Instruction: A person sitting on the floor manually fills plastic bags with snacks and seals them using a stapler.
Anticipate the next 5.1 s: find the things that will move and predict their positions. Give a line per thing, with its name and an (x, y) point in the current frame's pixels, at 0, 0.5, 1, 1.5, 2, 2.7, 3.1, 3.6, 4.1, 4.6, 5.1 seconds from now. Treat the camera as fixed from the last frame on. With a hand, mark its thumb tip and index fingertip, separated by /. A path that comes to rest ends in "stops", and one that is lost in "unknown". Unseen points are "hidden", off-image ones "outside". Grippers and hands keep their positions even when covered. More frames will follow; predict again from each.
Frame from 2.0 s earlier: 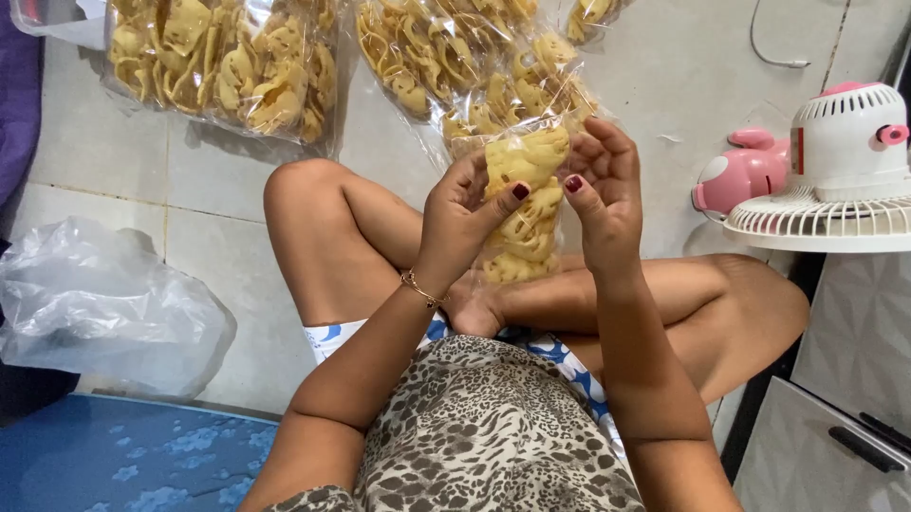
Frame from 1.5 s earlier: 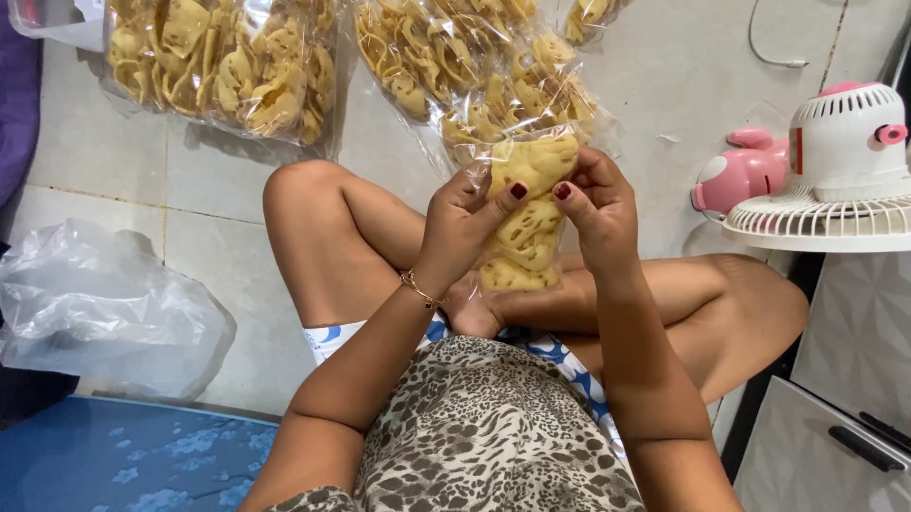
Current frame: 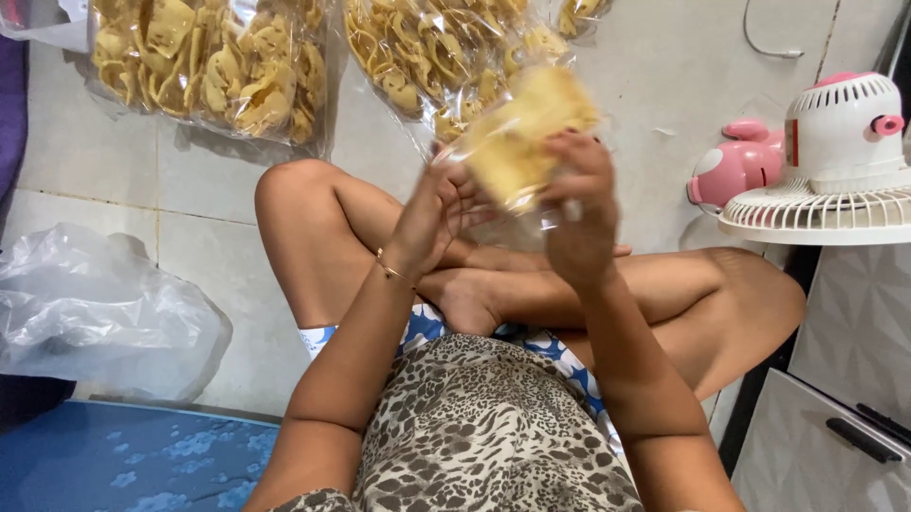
small clear packet of yellow crackers: (524, 142) (515, 161) (546, 191) (548, 199) (547, 200) (548, 202) (503, 140) (568, 185) (568, 258) (543, 245) (514, 223)
large clear bag of cracker packets: (448, 64) (448, 64) (448, 64) (448, 64) (448, 64) (448, 64) (448, 64) (448, 64) (448, 97) (448, 95) (450, 89)
left hand: (430, 143)/(496, 175) (467, 211)/(482, 159) (508, 226)/(513, 169) (528, 220)/(537, 176) (531, 222)/(543, 183) (518, 215)/(533, 190) (525, 204)/(492, 134) (504, 215)/(496, 198) (490, 211)/(477, 204) (487, 205)/(473, 206) (484, 197)/(469, 205)
right hand: (541, 179)/(539, 196) (607, 154)/(602, 116) (598, 163)/(592, 128) (596, 164)/(594, 134) (595, 160)/(588, 140) (602, 145)/(589, 130) (523, 173)/(533, 123) (591, 195)/(597, 138) (563, 238)/(553, 221) (538, 226)/(534, 208) (498, 212)/(499, 182)

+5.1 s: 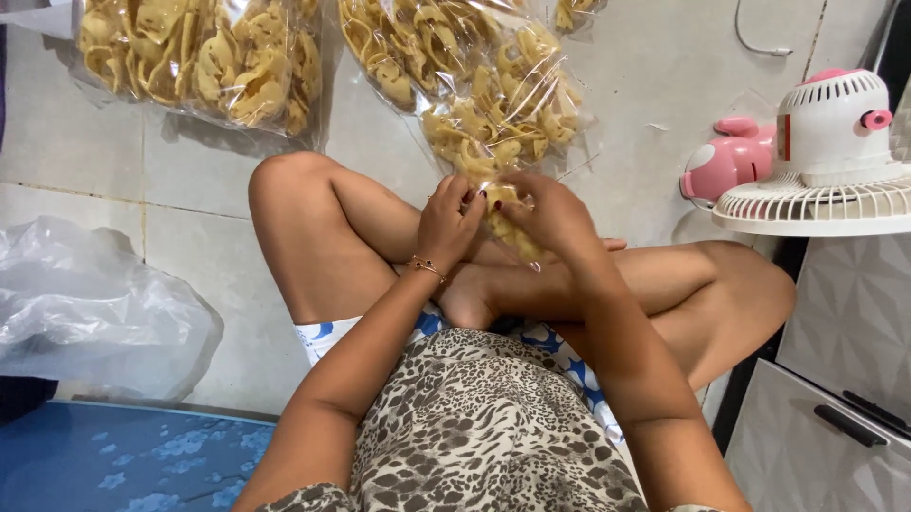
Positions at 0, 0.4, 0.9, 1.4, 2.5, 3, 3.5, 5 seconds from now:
small clear packet of yellow crackers: (512, 220) (484, 206) (471, 206) (470, 191) (468, 176) (470, 181) (472, 181) hidden
left hand: (483, 194)/(467, 202) (455, 140)/(405, 152) (446, 142)/(414, 157) (457, 148)/(417, 163) (447, 139)/(427, 147) (440, 133)/(428, 143) (441, 140)/(423, 149) (531, 173)/(530, 122)
right hand: (497, 209)/(497, 179) (471, 245)/(487, 189) (467, 235)/(479, 203) (486, 201)/(491, 175) (491, 208)/(497, 164) (502, 187)/(502, 181) (471, 224)/(487, 190) (550, 158)/(532, 145)

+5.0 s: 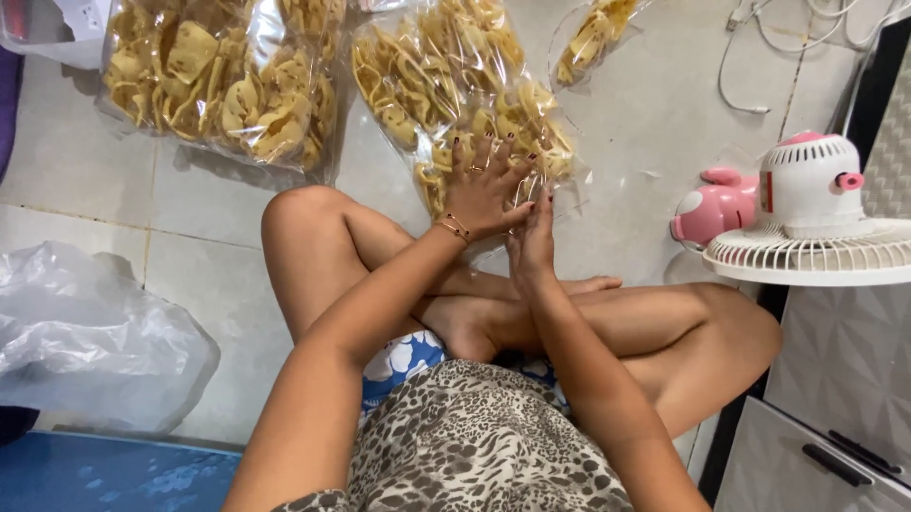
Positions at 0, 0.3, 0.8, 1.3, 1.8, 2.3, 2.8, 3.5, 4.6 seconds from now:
left hand: (533, 206)/(533, 158) (570, 179)/(575, 139) (552, 125)/(518, 77) (439, 164)/(400, 145) (456, 164)/(417, 173) (518, 168)/(504, 126) (514, 178)/(509, 135) (521, 177)/(518, 135) (500, 282)/(462, 242)
right hand: (552, 193)/(533, 180) (610, 186)/(593, 170) (598, 174)/(570, 154) (525, 222)/(516, 223) (466, 217)/(469, 212) (532, 213)/(532, 210) (512, 205)/(521, 200) (521, 200)/(543, 184) (564, 189)/(564, 191)

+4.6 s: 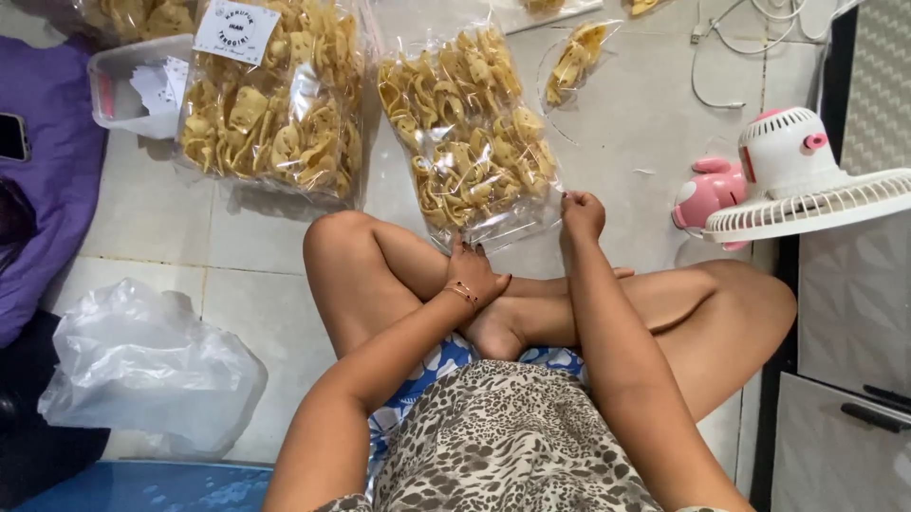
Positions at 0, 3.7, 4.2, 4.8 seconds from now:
large clear bag of cracker packets: (464, 139) (549, 195) (545, 196) (562, 203)
left hand: (514, 278)/(476, 249) (480, 236)/(427, 155) stops

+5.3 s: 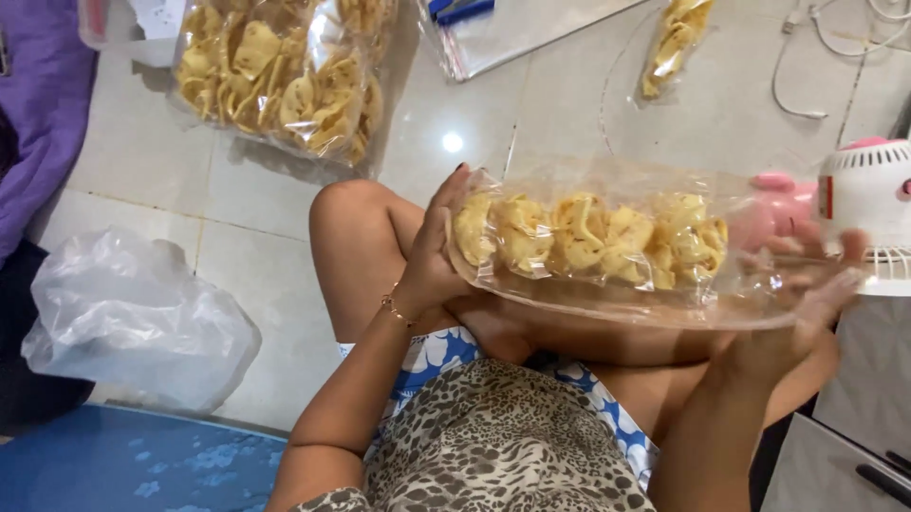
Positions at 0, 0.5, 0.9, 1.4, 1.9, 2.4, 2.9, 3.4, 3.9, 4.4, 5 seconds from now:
large clear bag of cracker packets: (605, 245) (602, 261) (597, 266) (628, 257) (572, 262) (581, 270) (589, 272) (609, 268) (618, 249) (606, 264) (602, 276)
left hand: (499, 273)/(460, 173) (449, 252)/(463, 233) (453, 251)/(457, 245) (464, 266)/(457, 259) (602, 379)/(601, 328) (623, 355)/(609, 355) (624, 396)/(599, 363) (596, 376)/(568, 356) (594, 365)/(555, 355) (683, 348)/(700, 342) (642, 374)/(635, 366)
right hand: (800, 263)/(827, 215) (806, 278)/(799, 273) (713, 304)/(713, 295) (507, 318)/(500, 256) (628, 294)/(603, 250) (615, 299)/(600, 283) (592, 320)/(586, 299) (561, 329)/(555, 303) (537, 323)/(524, 298) (687, 303)/(670, 269) (698, 310)/(686, 283)

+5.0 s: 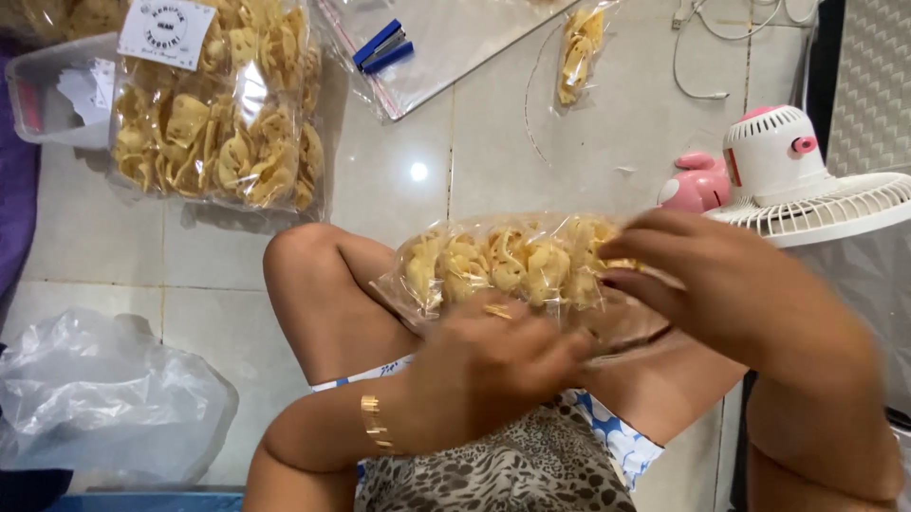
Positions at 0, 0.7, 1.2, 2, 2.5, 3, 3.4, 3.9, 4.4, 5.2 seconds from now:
large clear bag of cracker packets: (524, 270) (525, 275) (534, 251) (573, 261) (577, 266) (580, 271) (536, 228) (523, 281) (540, 309) (528, 276)
white printed paper label: hidden hidden hidden hidden (88, 74) (65, 77) (221, 94) (453, 160) (443, 147) (552, 148)
left hand: (567, 353)/(558, 347) (339, 314)/(395, 210) (391, 269)/(402, 253) (85, 102)/(92, 86) (123, 65)/(137, 111) (45, 74)/(51, 80) (226, 159)/(225, 162) (440, 171)/(419, 169) (467, 338)/(452, 272) (399, 248)/(422, 232)
right hand: (616, 286)/(604, 264) (713, 278)/(691, 233) (714, 248)/(714, 248) (686, 227)/(687, 222) unknown

